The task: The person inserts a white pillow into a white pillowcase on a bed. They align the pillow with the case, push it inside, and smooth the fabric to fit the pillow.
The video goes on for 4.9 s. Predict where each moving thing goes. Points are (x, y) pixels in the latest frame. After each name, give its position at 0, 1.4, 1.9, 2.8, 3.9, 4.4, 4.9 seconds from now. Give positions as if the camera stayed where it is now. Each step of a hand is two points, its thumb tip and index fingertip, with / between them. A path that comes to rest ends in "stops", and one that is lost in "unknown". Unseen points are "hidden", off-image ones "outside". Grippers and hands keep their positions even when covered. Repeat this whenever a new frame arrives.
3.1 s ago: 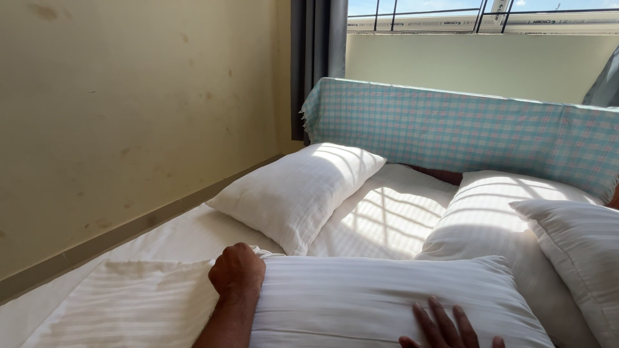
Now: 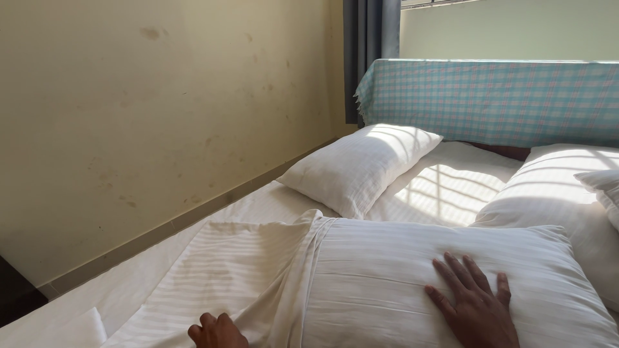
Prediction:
white striped pillow: (435, 295) (424, 283) (415, 285) (426, 284) (421, 284) (422, 282) (437, 270)
white pillowcase: hidden (222, 280) (211, 277) (239, 259) (234, 245) (241, 246) (264, 256)
right hand: (430, 290)/(438, 259) (426, 291)/(434, 259) (428, 293)/(435, 260) (428, 232)/(444, 226) (431, 236)/(448, 237) (463, 239)/(465, 231) (500, 234)/(495, 204)

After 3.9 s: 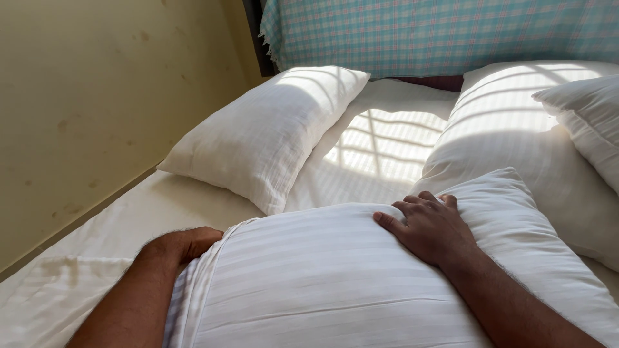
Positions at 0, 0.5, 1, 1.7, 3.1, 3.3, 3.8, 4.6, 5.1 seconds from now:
white striped pillow: (372, 280) (374, 292) (394, 310) (445, 337) (416, 308) (412, 309) (408, 309) (404, 307) (408, 323)
white pillowcase: (82, 300) (63, 321) outside outside outside outside outside outside outside
left hand: (228, 233)/(235, 230) (213, 239)/(198, 232) (100, 244)/(109, 214) outside outside outside outside outside outside
right hand: (377, 218)/(398, 209) (421, 221)/(420, 203) (485, 223)/(470, 169) (537, 347)/(511, 268) outside/(406, 227) outside/(406, 229) outside/(408, 238) outside/(407, 238) outside/(410, 244)

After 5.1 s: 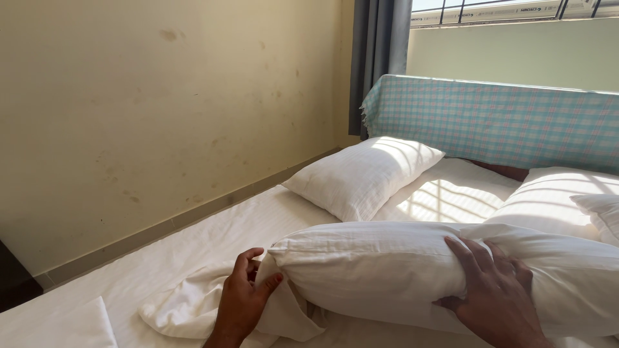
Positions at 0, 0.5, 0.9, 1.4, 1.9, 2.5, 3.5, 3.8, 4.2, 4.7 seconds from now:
white striped pillow: (445, 278) (448, 309) (449, 317) (463, 319) (445, 312) (444, 311) (434, 312) (439, 320) (445, 329) (454, 324)
white pillowcase: (218, 304) (224, 302) (227, 306) (249, 300) (236, 291) (246, 288) (243, 282) (249, 285) stops
left hand: (276, 271)/(264, 255) (268, 329)/(272, 316) (316, 308)/(306, 298) (328, 278)/(314, 274) (301, 271)/(293, 274) (306, 260)/(303, 245) (223, 232)/(217, 227) (316, 278)/(293, 279) (331, 290)/(308, 282) (432, 285)/(407, 276)
right hand: (433, 304)/(452, 239) (459, 335)/(457, 296) (457, 342)/(459, 336) (412, 339)/(425, 299) (409, 307)/(423, 299) (409, 308)/(414, 287) (435, 287)/(435, 284) (424, 298)/(424, 290) (537, 310)/(553, 299) (435, 304)/(432, 282)

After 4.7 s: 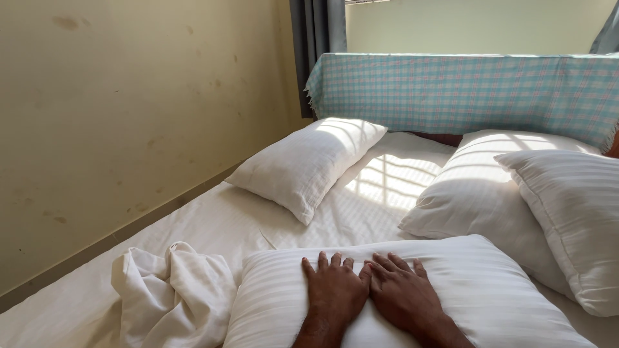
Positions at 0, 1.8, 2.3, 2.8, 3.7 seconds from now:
white striped pillow: (392, 302) (389, 304) (373, 273) (361, 289) (345, 298)
right hand: (373, 285)/(371, 262) (519, 287)/(536, 294) (541, 250)/(512, 267) (491, 307)/(499, 299) (457, 280)/(483, 267)

